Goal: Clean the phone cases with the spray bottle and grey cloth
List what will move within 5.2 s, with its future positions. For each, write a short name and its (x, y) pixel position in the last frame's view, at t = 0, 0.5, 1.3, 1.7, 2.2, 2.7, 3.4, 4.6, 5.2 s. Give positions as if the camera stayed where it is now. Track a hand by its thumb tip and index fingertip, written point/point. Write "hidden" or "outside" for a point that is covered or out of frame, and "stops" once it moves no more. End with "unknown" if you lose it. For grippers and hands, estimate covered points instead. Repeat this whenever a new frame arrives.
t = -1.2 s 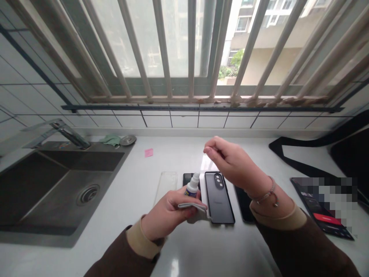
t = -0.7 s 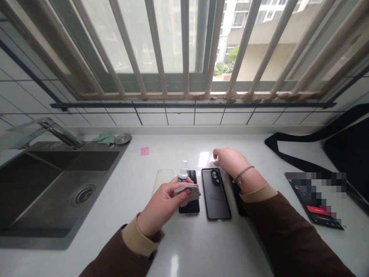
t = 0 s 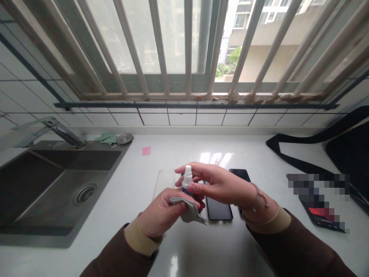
small white spray bottle with blue label: (187, 182) (210, 176) (198, 192) (199, 190) (201, 188) (198, 190) (212, 173) (194, 173) (189, 170)
small clear bottle cap: hidden hidden hidden hidden hidden hidden hidden (213, 154) (199, 161)
grey cloth: (188, 209) (182, 186) (186, 185) (182, 182) (183, 182) (182, 183) (186, 193) (183, 191) (181, 189)
left hand: (185, 205)/(196, 206) (181, 176)/(188, 174) (180, 174)/(192, 171) (175, 171)/(186, 168) (175, 173)/(186, 168) (175, 173)/(188, 170) (183, 177)/(194, 179) (182, 175)/(191, 177) (178, 173)/(184, 175)
right hand: (186, 190)/(175, 174) (205, 179)/(203, 162) (194, 195)/(186, 183) (195, 194)/(186, 176) (197, 192)/(190, 175) (194, 194)/(186, 183) (210, 174)/(213, 167) (215, 155)/(214, 155) (196, 159)/(200, 158)

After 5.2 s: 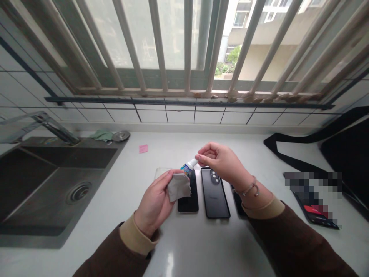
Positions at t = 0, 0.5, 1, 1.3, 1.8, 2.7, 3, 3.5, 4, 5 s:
small white spray bottle with blue label: (187, 168) (181, 170) (185, 149) stops
small clear bottle cap: (197, 158) (190, 161) (189, 140) stops
grey cloth: (179, 187) (172, 188) (165, 177) (174, 182) (176, 184) (177, 187) (178, 186) (191, 196) (205, 177) (208, 174)
clear phone case: (161, 173) (161, 173) (161, 173) (161, 173) (161, 173) (161, 173) (161, 173) (161, 173) (163, 190) (190, 199)
left hand: (176, 171)/(182, 173) (174, 172)/(177, 175) (161, 164)/(167, 161) (169, 170)/(176, 166) (172, 171)/(180, 169) (175, 173)/(185, 172) (174, 171)/(184, 170) (188, 180)/(196, 174) (155, 182)/(151, 184) (194, 193)/(197, 181)
right hand: (194, 157)/(198, 156) (182, 168)/(190, 159) (186, 147)/(189, 133) (186, 148)/(184, 136) (187, 151)/(184, 136) (187, 145)/(184, 140) (189, 144)/(188, 132) (192, 187)/(187, 194) (208, 168)/(202, 170) (213, 169)/(205, 169)

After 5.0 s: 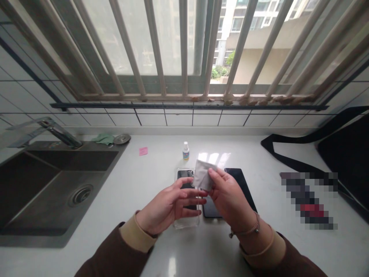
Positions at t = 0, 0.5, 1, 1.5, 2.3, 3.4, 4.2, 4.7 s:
grey cloth: (204, 175) (194, 179) (190, 177) (183, 202) (211, 172) (190, 185) (187, 210) (202, 181)
clear phone case: (186, 199) (200, 212) (195, 209) (185, 195) (190, 201) (190, 203) (187, 193) (194, 206)
left hand: (191, 193)/(194, 182) (192, 179)/(203, 175) (187, 177)/(196, 170) (175, 170)/(184, 165) (183, 172)/(195, 171) (185, 174)/(196, 171) (177, 169)/(187, 166) (193, 184)/(196, 171)
right hand: (209, 169)/(202, 170) (196, 184)/(191, 176) (194, 191)/(184, 182) (188, 204)/(178, 205) (214, 169)/(207, 169) (193, 191)/(182, 187) (186, 206)/(181, 212) (205, 174)/(198, 173)

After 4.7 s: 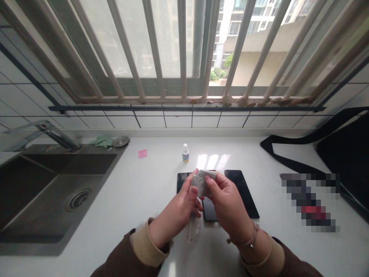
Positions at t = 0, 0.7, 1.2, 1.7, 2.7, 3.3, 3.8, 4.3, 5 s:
grey cloth: (202, 183) (188, 205) (203, 184) (191, 194) (186, 199) (187, 216) (188, 215) (186, 198) (212, 172)
clear phone case: (194, 209) (189, 201) (186, 196) (186, 196) (187, 197) (178, 194) (185, 196) (185, 197) (187, 200)
right hand: (205, 176)/(198, 176) (192, 198)/(188, 201) (205, 176)/(200, 176) (194, 197)/(181, 189) (190, 201)/(179, 200) (184, 218)/(177, 224) (183, 216)/(182, 218) (192, 201)/(181, 201) (210, 173)/(211, 169)

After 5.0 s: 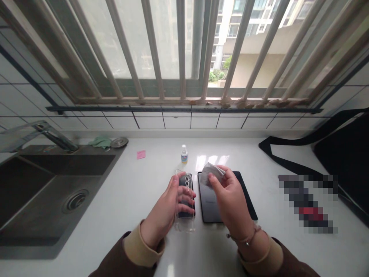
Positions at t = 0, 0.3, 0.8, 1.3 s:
grey cloth: (210, 174) (190, 198) (193, 189) (197, 190)
clear phone case: (185, 202) (190, 214) (188, 213) (186, 206)
left hand: (178, 175)/(186, 175) (186, 182)/(194, 181) (188, 181)/(196, 182) (185, 179)/(190, 175)
right hand: (209, 174)/(210, 170) (194, 197)/(181, 195) (200, 192)/(190, 191) (199, 192)/(192, 187)

